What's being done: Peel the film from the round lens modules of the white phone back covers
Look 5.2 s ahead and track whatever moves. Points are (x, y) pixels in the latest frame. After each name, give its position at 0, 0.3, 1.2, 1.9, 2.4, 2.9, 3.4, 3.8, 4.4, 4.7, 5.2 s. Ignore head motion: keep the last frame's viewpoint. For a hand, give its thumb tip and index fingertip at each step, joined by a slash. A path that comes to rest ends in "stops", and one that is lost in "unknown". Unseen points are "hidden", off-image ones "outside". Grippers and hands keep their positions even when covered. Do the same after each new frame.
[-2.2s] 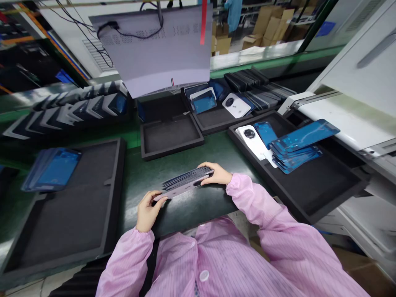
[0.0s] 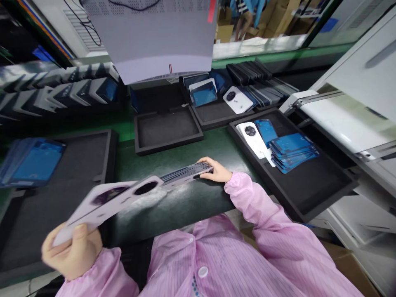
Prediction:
stack of white phone back covers: (184, 176) (184, 173) (186, 178) (190, 179) (191, 177) (176, 173) (101, 176) (28, 143) (52, 154) (51, 150) (40, 154)
right hand: (201, 177)/(197, 163) (203, 175)/(198, 163) (216, 178)/(198, 165) (199, 181)/(201, 162) (198, 182)/(201, 162) (185, 178)/(191, 160) (122, 186)/(125, 181) (59, 181)/(76, 180) (38, 180)/(60, 144) (35, 177)/(57, 143) (42, 183)/(50, 148)

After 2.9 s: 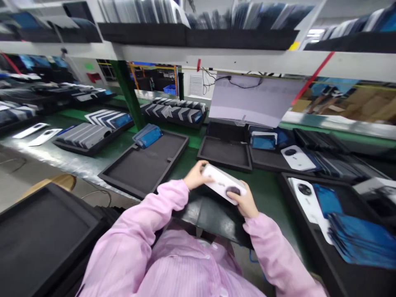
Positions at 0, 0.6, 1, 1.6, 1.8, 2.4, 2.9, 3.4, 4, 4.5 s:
stack of white phone back covers: (223, 183) (191, 157) (165, 129) (157, 137) (158, 136) (152, 135) stops
left hand: (214, 181)/(208, 164) (196, 169)/(199, 152) (171, 134)/(172, 130) (163, 135)/(162, 136) (161, 133)/(159, 133) (146, 131)/(144, 131) (148, 131)/(145, 130) (133, 123)/(133, 123) (139, 131)/(132, 129) (133, 132)/(129, 131)
right hand: (228, 191)/(236, 181) (195, 168)/(194, 168) (167, 150)/(167, 154) (147, 146)/(163, 134) (147, 144)/(162, 133) (144, 149)/(157, 134) (142, 148)/(157, 133) (143, 149)/(155, 131) (147, 146)/(159, 132) (157, 145)/(166, 132)

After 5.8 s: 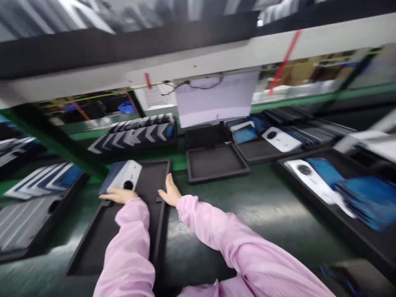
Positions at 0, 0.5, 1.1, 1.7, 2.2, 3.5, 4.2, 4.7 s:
stack of white phone covers with blue inner film: (370, 200) (370, 200) (370, 200) (375, 208) outside (263, 215) (244, 201) (246, 207)
single white phone back cover: hidden hidden hidden hidden hidden outside outside (336, 211)
right hand: (158, 194)/(167, 177) (366, 268)/(332, 227) outside outside outside (282, 222)/(263, 233) (258, 224)/(258, 194) unknown

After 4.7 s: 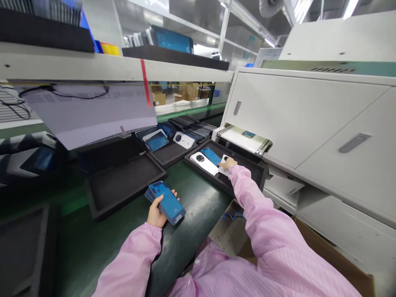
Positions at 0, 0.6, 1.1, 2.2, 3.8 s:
stack of white phone covers with blue inner film: (165, 203) (162, 200) (154, 192) (146, 199) (154, 201)
single white phone back cover: (206, 175) (160, 196) hidden hidden hidden
left hand: (163, 194)/(168, 190) (159, 192)/(166, 188) (169, 201)/(159, 188) (162, 197)/(155, 191) (173, 209)/(157, 196)

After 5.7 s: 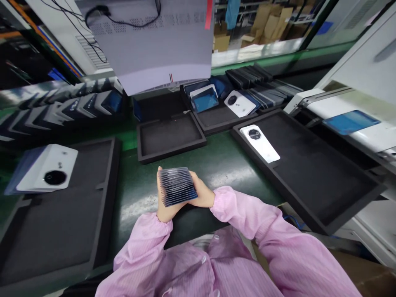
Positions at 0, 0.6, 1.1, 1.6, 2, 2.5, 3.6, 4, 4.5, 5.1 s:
stack of white phone covers with blue inner film: (178, 186) (174, 183) (172, 185) (171, 187) (170, 189) (169, 190) (173, 190) (173, 188) (173, 185) (173, 182)
left hand: (191, 198)/(164, 169) (166, 181)/(172, 173) (149, 174)/(165, 172) (155, 182)/(150, 163) (166, 193)/(145, 167) (158, 201)/(138, 173) (153, 180)/(150, 167) (156, 180)/(157, 169) (153, 180)/(156, 172) (151, 180)/(154, 173)
right hand: (180, 199)/(182, 173) (179, 200)/(186, 186) (182, 215)/(172, 194) (188, 220)/(169, 208) (191, 216)/(174, 215) (189, 221)/(178, 219) (191, 197)/(176, 198) (190, 201)/(178, 199) (188, 199)/(178, 191) (189, 197)/(177, 188)

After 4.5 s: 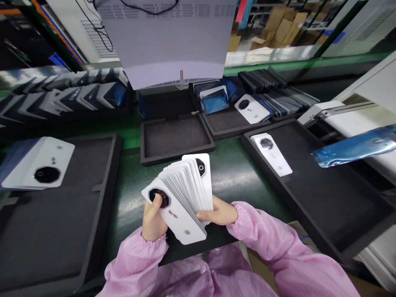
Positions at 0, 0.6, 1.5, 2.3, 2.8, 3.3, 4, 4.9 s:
stack of white phone covers with blue inner film: (179, 198) (180, 195) (181, 198) (182, 199) (183, 200) (182, 198) (190, 197) (180, 203)
left hand: (158, 191)/(160, 181) (155, 191)/(159, 182) (162, 190)/(163, 179) (162, 194)/(163, 176) (165, 189)/(168, 180) (165, 195)/(166, 176) (200, 214)/(178, 185) (184, 203)/(188, 188)
right hand: (197, 217)/(183, 204) (199, 216)/(183, 201) (202, 228)/(181, 210) (202, 233)/(184, 211) (201, 222)/(185, 200) (203, 233)/(185, 207) unknown

